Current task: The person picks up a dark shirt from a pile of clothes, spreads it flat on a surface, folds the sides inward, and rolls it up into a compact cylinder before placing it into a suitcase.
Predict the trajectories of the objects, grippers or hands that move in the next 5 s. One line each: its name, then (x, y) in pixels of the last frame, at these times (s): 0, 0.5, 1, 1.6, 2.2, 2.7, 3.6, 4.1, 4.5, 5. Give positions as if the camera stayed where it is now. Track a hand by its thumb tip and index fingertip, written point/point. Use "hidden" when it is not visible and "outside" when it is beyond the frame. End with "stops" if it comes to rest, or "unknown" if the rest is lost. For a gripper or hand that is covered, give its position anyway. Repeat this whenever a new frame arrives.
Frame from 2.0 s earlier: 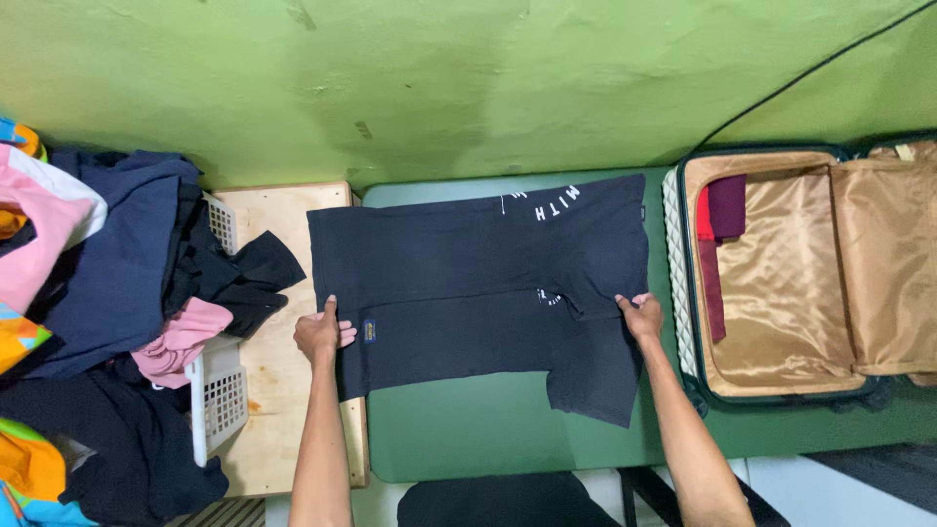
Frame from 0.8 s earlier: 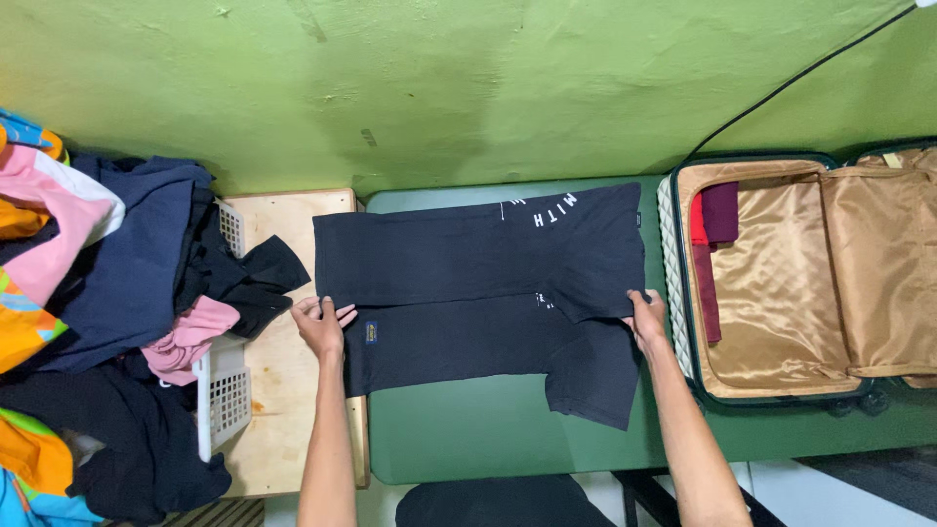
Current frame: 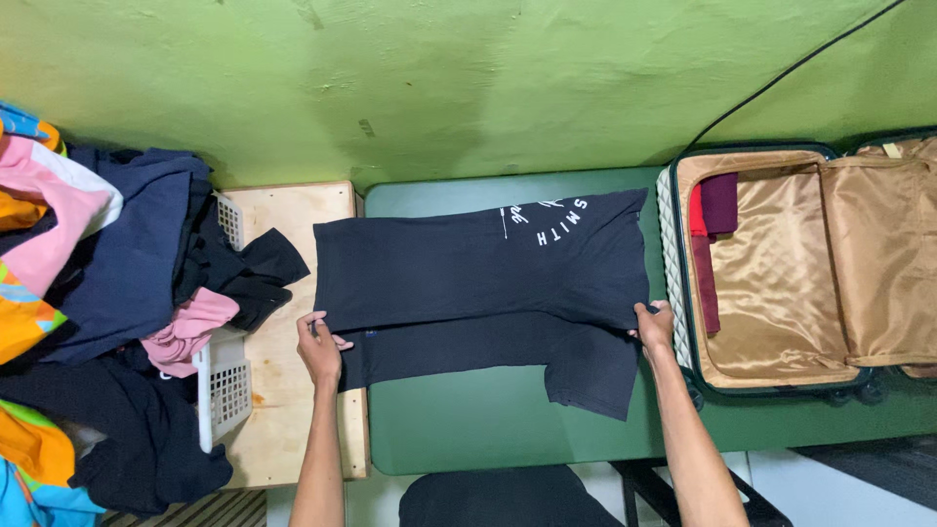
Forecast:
left hand: (323, 320)/(326, 314) (321, 327)/(328, 320) (323, 330)/(326, 324) (349, 334)/(341, 320) (348, 339)/(341, 324) (350, 340)/(341, 323) (360, 392)/(359, 375) (350, 387)/(348, 372) (344, 368)/(347, 348) (330, 316)/(330, 307)
right hand: (635, 302)/(647, 299) (639, 305)/(653, 306) (635, 313)/(658, 295) (588, 340)/(584, 320) (578, 334)/(586, 324) (572, 344)/(577, 330) (579, 389)/(573, 370) (583, 368)/(577, 351) (581, 348)/(585, 321) (612, 283)/(598, 266)

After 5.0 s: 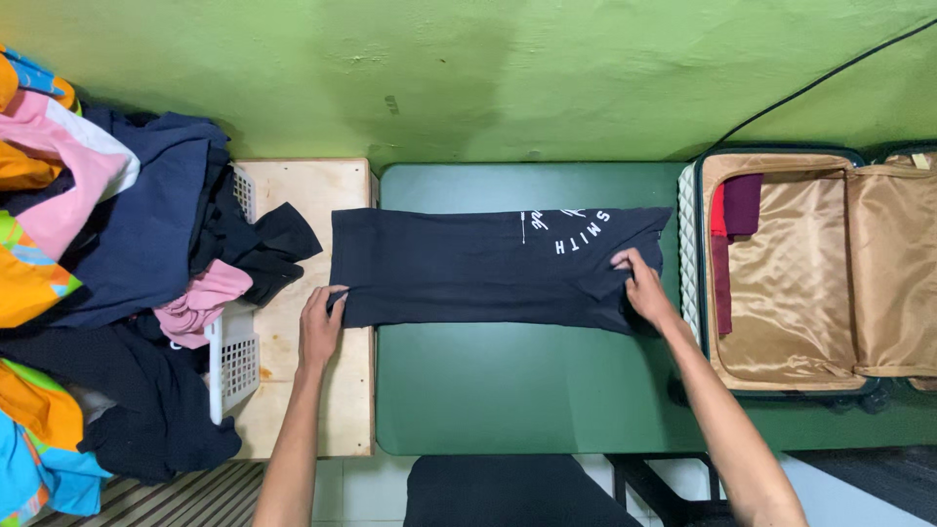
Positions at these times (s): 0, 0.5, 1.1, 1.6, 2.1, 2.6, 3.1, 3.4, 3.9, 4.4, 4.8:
dark t-shirt with white lettering: (495, 268) (493, 249) (487, 236) (490, 235) (489, 236) (490, 235) (489, 241) (496, 244) (498, 262) (499, 291) (499, 287)
left hand: (343, 297)/(344, 288) (334, 251)/(332, 247) (331, 212)/(328, 207) (331, 205)/(328, 200) (326, 206)/(320, 199) (328, 202)/(323, 201) (372, 247)/(360, 226) (348, 270)/(318, 265) (340, 279)/(324, 280) (336, 296)/(317, 282) (347, 250)/(353, 223)
right hand: (631, 279)/(618, 261) (608, 217)/(617, 208) (611, 186)/(621, 180) (613, 175)/(620, 169) (610, 174)/(617, 172) (615, 171)/(619, 169) (625, 198)/(633, 187) (636, 271)/(666, 264) (633, 295)/(668, 282) (644, 312)/(672, 298) (601, 249)/(625, 232)

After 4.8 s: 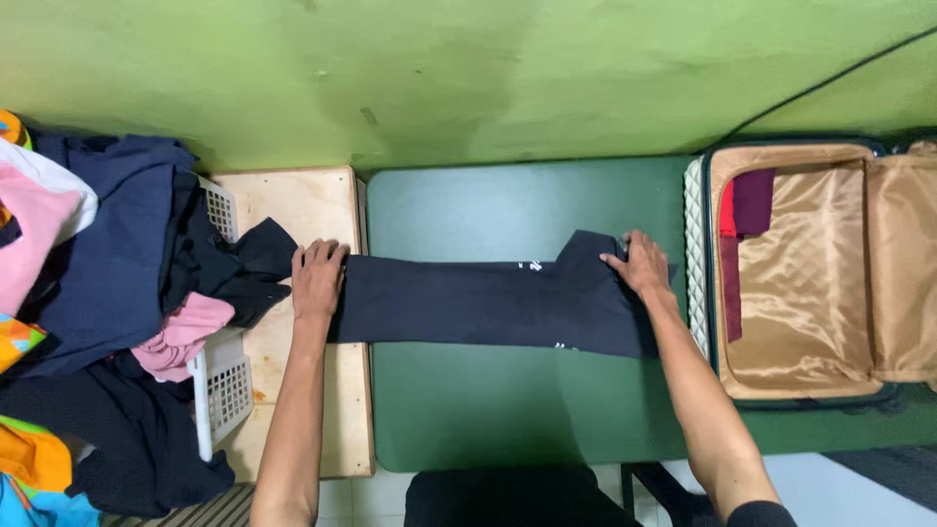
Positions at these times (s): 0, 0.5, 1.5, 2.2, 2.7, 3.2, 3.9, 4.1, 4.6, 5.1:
left hand: (337, 268)/(343, 240) (327, 265)/(326, 261) (349, 280)/(339, 263) (378, 313)/(360, 281) (377, 312)/(357, 277) (378, 311)/(357, 277) (379, 311)/(358, 276) (380, 314)/(359, 276) (541, 292)/(533, 287) (564, 279)/(553, 264)
right hand: (604, 257)/(629, 239) (619, 236)/(629, 228) (629, 230)/(632, 220) (566, 311)/(575, 277) (614, 240)/(627, 209) (595, 254)/(606, 240) (578, 326)/(573, 304) (586, 331)/(582, 317) (648, 296)/(666, 301) (657, 296)/(665, 291)

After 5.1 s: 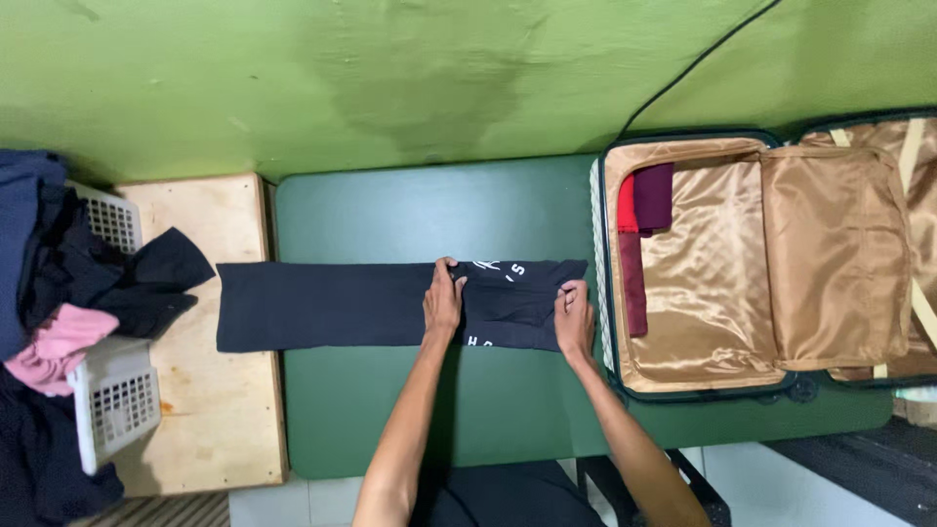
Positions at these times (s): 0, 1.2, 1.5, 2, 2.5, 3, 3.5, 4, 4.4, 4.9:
left hand: (462, 277)/(450, 263) (478, 291)/(460, 275) (469, 272)/(458, 278) (470, 261)/(457, 265) (462, 263)/(453, 271) (469, 275)/(463, 285) (471, 281)/(456, 289) (473, 294)/(458, 291) (510, 319)/(507, 286) (488, 305)/(471, 274)
right hand: (557, 290)/(564, 284) (545, 306)/(548, 298) (553, 293)/(568, 279) (553, 290)/(576, 276) (562, 284)/(571, 273) (556, 289)/(568, 275) (553, 285)/(570, 271) (564, 276)/(571, 259) (528, 316)/(523, 289) (528, 311)/(541, 276)

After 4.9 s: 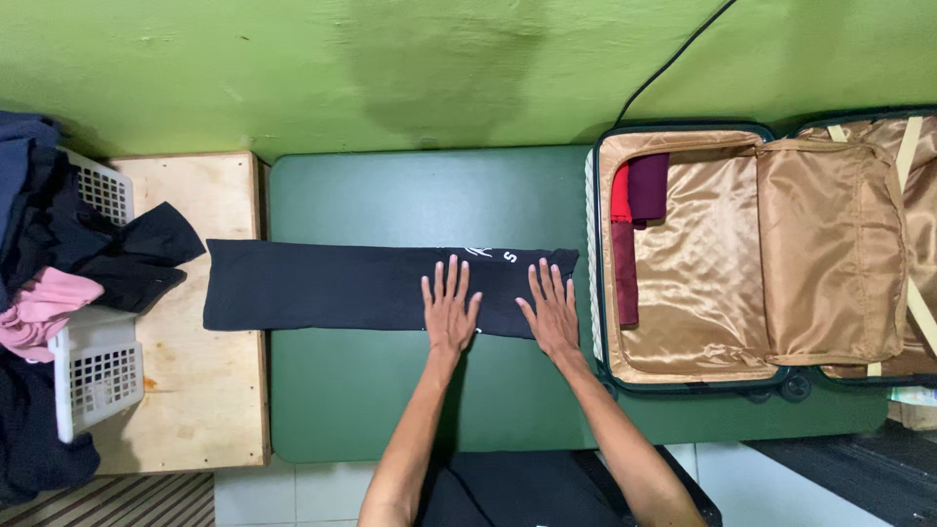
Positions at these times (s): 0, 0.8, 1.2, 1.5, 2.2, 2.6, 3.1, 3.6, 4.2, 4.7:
dark t-shirt with white lettering: (391, 288) (392, 292) (391, 300) (390, 301) (386, 301) (391, 289) (388, 291) (409, 297) stops
left hand: (479, 293)/(463, 261) (326, 310)/(302, 293) (241, 287)/(205, 283) (239, 292)/(195, 292) (238, 271)/(226, 275) (231, 220)/(219, 207) (269, 200)/(237, 178) (389, 318)/(377, 294) (429, 347)/(412, 352) (476, 353)/(453, 359)
right hand: (519, 300)/(533, 265) (519, 320)/(536, 285) (518, 337)/(537, 300) (517, 339)/(534, 303) (491, 323)/(509, 285) (495, 329)/(516, 293) (490, 345)/(519, 310) (503, 337)/(521, 302) (516, 342)/(540, 309) (525, 340)/(528, 329)

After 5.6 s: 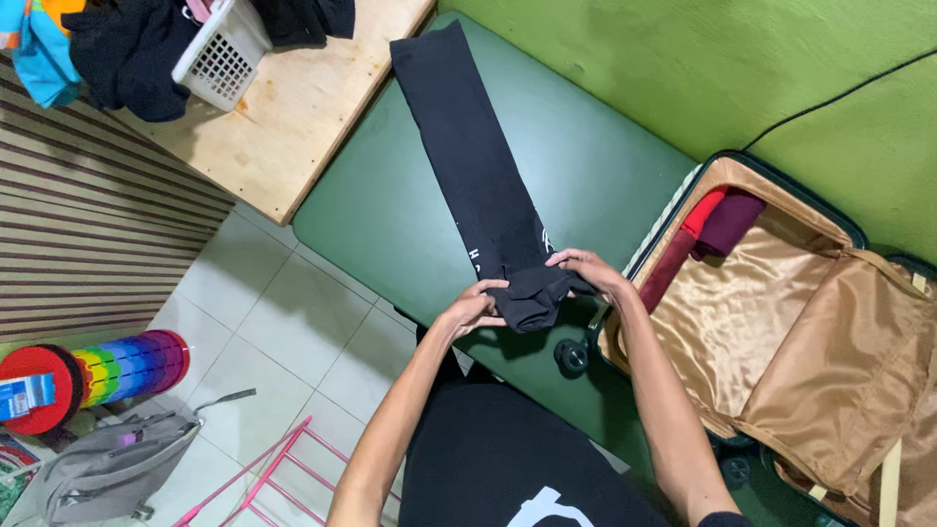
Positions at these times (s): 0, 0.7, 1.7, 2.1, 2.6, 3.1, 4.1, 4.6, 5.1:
dark t-shirt with white lettering: (482, 184) (469, 148) (462, 138) (459, 129) (455, 121) (453, 123) (460, 132) (461, 155) (453, 157)
left hand: (495, 308)/(508, 284) (488, 266)/(479, 262) (463, 206)/(454, 216) (461, 184)/(442, 188) (442, 174)/(436, 176) (440, 175)/(435, 166) (471, 216)/(445, 214) (448, 243)/(429, 243) (435, 283)/(438, 263)
right hand: (562, 267)/(552, 266) (547, 241)/(540, 230) (518, 179)/(530, 188) (503, 177)/(526, 167) (510, 157)/(533, 166) (516, 151)/(520, 144) (526, 180)/(541, 180) (502, 235)/(518, 240) (475, 270)/(470, 257)

